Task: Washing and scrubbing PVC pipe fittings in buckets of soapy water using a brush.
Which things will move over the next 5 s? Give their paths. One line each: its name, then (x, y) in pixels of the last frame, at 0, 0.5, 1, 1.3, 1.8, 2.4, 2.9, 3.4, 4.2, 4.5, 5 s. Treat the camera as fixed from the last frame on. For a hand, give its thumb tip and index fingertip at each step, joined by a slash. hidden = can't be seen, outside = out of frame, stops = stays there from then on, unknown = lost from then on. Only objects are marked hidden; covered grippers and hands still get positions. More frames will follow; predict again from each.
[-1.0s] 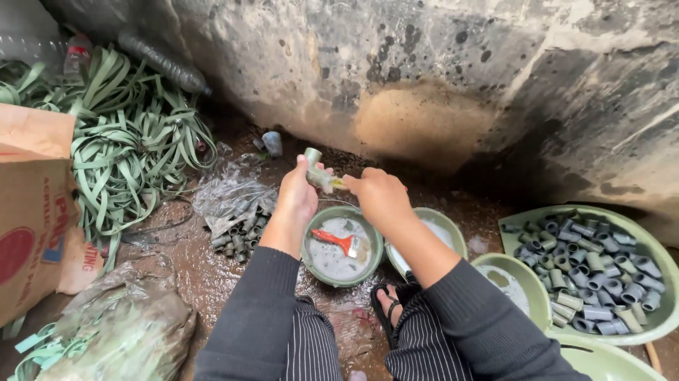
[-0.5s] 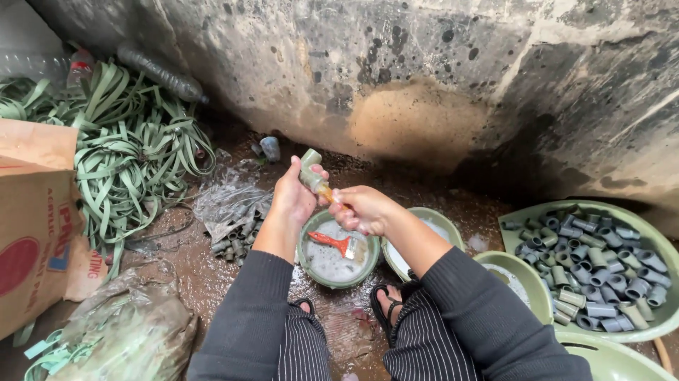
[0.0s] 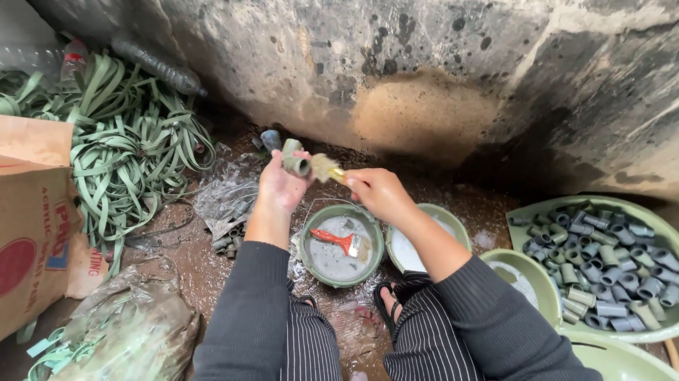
gray-green PVC elbow fitting: (294, 160) (300, 165) (303, 177) (308, 184) (295, 173) (309, 195) (300, 190) (304, 178) (317, 191) (312, 194) (291, 182)
small yellow brush with red tip: (334, 173) (317, 184) (319, 174) (321, 190) (352, 173) (327, 198) (345, 185) (339, 159) (327, 195) (336, 206) (352, 266)
wide orange-handled paintbrush: (342, 242) (342, 242) (342, 242) (342, 242) (342, 242) (342, 242) (342, 242) (342, 242) (342, 242) (342, 242) (323, 253)
left hand: (270, 153)/(296, 151) (283, 149)/(299, 157) (299, 155)/(308, 173) (304, 161)/(312, 181) (291, 155)/(308, 173) (315, 178)/(318, 194) (304, 173)/(302, 189) (300, 161)/(305, 176) (311, 168)/(319, 194) (313, 170)/(303, 193) (289, 165)/(294, 176)
right hand: (348, 183)/(345, 189) (322, 194)/(324, 206) (337, 181)/(328, 172) (323, 200)/(323, 193) (358, 182)/(359, 191) (335, 207)/(328, 193) (350, 196)/(343, 181) (354, 173)/(341, 162) (335, 201)/(331, 207) (351, 214)/(349, 213) (337, 249)/(331, 241)

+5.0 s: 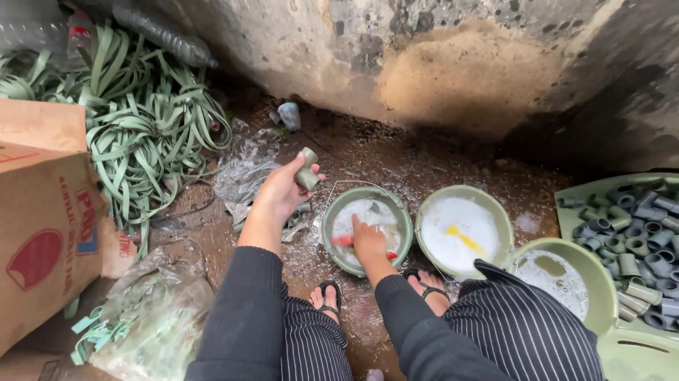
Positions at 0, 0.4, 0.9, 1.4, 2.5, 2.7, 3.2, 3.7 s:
gray-green PVC elbow fitting: (307, 170) (303, 172) (353, 164) (338, 168) (344, 177) (338, 165) (340, 157) hidden
wide orange-handled paintbrush: (346, 240) (386, 161) (409, 161) (404, 168) (394, 176) (414, 147) (415, 148) (443, 146)
left hand: (304, 152)/(310, 162) (298, 157)/(303, 162) (338, 141)/(357, 144) (326, 143)/(347, 153) (327, 139)/(366, 169) (325, 135)/(350, 156) (324, 144)/(346, 150) (420, 195)/(409, 209)
right hand: (361, 234)/(355, 225) (374, 155)/(383, 166) (381, 149)/(405, 156) (384, 157)/(403, 162) (366, 176)/(371, 166) (391, 147)/(397, 140) (389, 149)/(400, 142) (427, 156)/(434, 156)

